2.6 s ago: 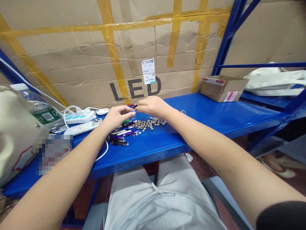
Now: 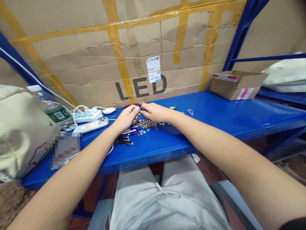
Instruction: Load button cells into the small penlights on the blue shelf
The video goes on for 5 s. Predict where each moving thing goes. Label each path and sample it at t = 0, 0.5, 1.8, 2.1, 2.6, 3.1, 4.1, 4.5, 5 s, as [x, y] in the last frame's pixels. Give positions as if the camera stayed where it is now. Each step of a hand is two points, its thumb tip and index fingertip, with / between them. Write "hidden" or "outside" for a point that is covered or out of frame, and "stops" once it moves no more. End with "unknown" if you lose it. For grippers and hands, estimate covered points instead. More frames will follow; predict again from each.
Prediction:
purple penlight: [137, 110] [137, 108] [138, 107] [138, 107] [138, 106] [138, 107] [138, 106] [126, 111] [129, 107]
purple carabiner clip: [141, 107] [140, 106] [141, 104] [142, 104] [141, 104] [142, 104] [141, 105] [129, 108] hidden
left hand: [141, 106]/[138, 112] [142, 105]/[139, 109] [141, 108]/[141, 106] [140, 108]/[141, 102] [140, 107]/[142, 101] [141, 108]/[144, 104] [138, 106]/[140, 101] [129, 107]/[130, 103] [131, 101]/[131, 99]
right hand: [140, 113]/[143, 114] [140, 111]/[142, 111] [140, 108]/[143, 111] [141, 107]/[142, 112] [141, 108]/[141, 112] [141, 107]/[143, 109] [141, 109]/[144, 111] [148, 104]/[149, 107] [149, 105]/[149, 107]

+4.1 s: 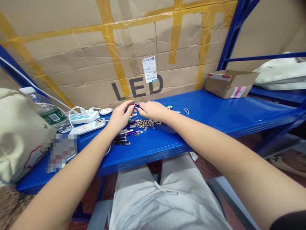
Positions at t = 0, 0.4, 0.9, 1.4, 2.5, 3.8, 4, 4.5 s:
purple penlight: [134, 106] [122, 112] [125, 108] hidden hidden hidden hidden hidden
purple carabiner clip: [137, 105] [126, 108] hidden hidden hidden hidden hidden hidden
silver button cell: hidden hidden hidden hidden hidden [142, 118] [141, 116] [135, 112]
left hand: [134, 106]/[136, 101] [125, 107]/[126, 103] [127, 101]/[127, 99] [127, 112]/[129, 111] [133, 118]/[134, 115] [132, 117]/[133, 115] [132, 118]/[133, 115] [133, 119]/[136, 116]
right hand: [137, 109]/[141, 111] [144, 104]/[146, 106] [146, 105]/[145, 106] [145, 117]/[143, 118] [135, 112]/[133, 113] [142, 119]/[143, 120] [142, 116]/[142, 117] [134, 113]/[135, 112]

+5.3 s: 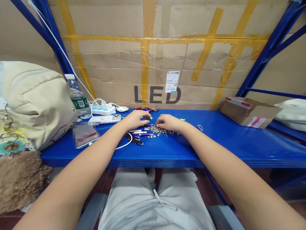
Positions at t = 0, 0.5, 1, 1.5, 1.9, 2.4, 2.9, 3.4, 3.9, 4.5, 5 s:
silver button cell: hidden hidden [155, 124] [157, 124] [153, 117] hidden hidden hidden hidden hidden hidden
silver button cell: hidden hidden hidden hidden hidden hidden [158, 124] [157, 121] [153, 115] hidden hidden
left hand: [148, 121]/[151, 119] [148, 122]/[151, 120] [149, 122]/[151, 120] [149, 123]/[151, 120] [150, 123]/[152, 121] [149, 122]/[151, 120] [148, 122]/[151, 120] [149, 122]/[151, 120] [149, 122]/[152, 120] [148, 120]/[151, 112] [148, 117]/[150, 112]
right hand: [157, 125]/[155, 126] [156, 125]/[154, 125] [155, 125]/[155, 127] [156, 125]/[157, 128] [152, 117]/[153, 119] [160, 120]/[160, 121] [159, 125]/[158, 126] [157, 121]/[157, 121] [154, 117]/[153, 116] [166, 109]/[165, 108] [170, 119]/[171, 120]

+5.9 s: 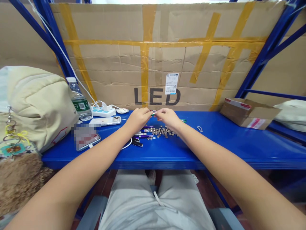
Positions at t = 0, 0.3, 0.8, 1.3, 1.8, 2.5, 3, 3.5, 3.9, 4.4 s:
penlight end cap: [154, 113] [153, 113] [154, 113] [150, 116] [150, 115] [151, 117] stops
green carabiner clip: hidden hidden hidden hidden hidden hidden hidden hidden [178, 121] [166, 118]
left hand: [151, 116]/[153, 114] [151, 116]/[153, 115] [150, 117]/[154, 115] [147, 114]/[148, 113] [148, 116]/[149, 115] [149, 119]/[150, 118] stops
right hand: [155, 113]/[156, 116] [154, 114]/[156, 115] [154, 115]/[157, 119] [184, 121]/[181, 120] [180, 117]/[181, 119] [174, 120]/[176, 121] [176, 121]/[177, 122] [177, 121]/[179, 121] [177, 121]/[180, 122] [167, 113]/[167, 115]

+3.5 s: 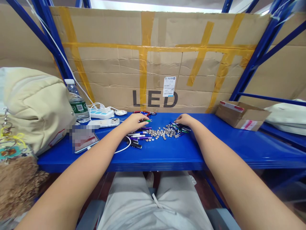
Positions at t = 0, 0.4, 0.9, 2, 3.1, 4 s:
green carabiner clip: hidden [176, 123] [165, 120] [155, 128] [154, 124] [152, 120]
right hand: [175, 123]/[177, 123] [175, 123]/[178, 124] [165, 115]/[165, 117] [157, 128]/[157, 129] [151, 121]/[155, 124] [150, 122]/[157, 127]

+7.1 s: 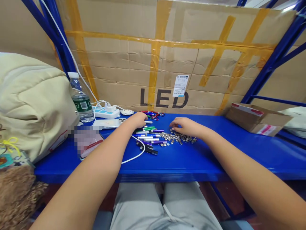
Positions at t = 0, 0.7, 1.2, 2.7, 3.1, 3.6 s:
silver penlight: [148, 122] [151, 121] [161, 123] [160, 121] [160, 121] [162, 122]
silver button cell: hidden [171, 130] [170, 122] hidden hidden hidden
silver button cell: hidden hidden hidden [171, 131] [171, 131] [168, 122]
left hand: [144, 123]/[148, 123] [149, 122]/[151, 123] [159, 126]/[161, 125] [158, 124]/[160, 122] [159, 125]/[161, 124] [160, 126]/[163, 125]

